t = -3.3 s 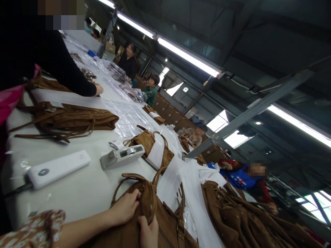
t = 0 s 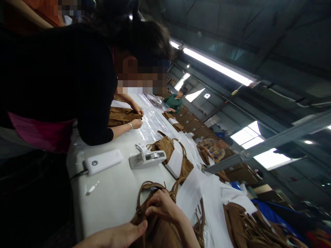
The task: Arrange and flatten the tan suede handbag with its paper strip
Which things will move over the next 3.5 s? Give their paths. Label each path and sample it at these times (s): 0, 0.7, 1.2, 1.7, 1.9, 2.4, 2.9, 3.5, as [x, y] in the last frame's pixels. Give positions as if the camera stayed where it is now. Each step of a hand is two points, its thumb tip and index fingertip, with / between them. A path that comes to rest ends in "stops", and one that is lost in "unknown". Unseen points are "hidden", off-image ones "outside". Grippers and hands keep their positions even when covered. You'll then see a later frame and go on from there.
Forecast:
tan suede handbag: [163, 238] outside outside outside outside outside outside outside
left hand: [148, 222]/[151, 240] outside unknown

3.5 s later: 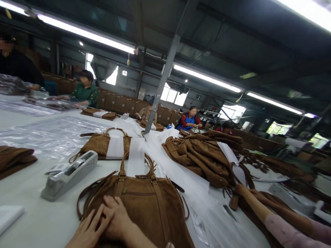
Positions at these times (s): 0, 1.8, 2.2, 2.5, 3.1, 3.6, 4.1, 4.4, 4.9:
tan suede handbag: [137, 215] outside outside [134, 235] [134, 235] [137, 228] [133, 225] [135, 221] [134, 224]
left hand: [101, 247]/[108, 214] outside outside outside outside outside [93, 240]/[97, 224] outside/[143, 223] [127, 244]/[131, 219]

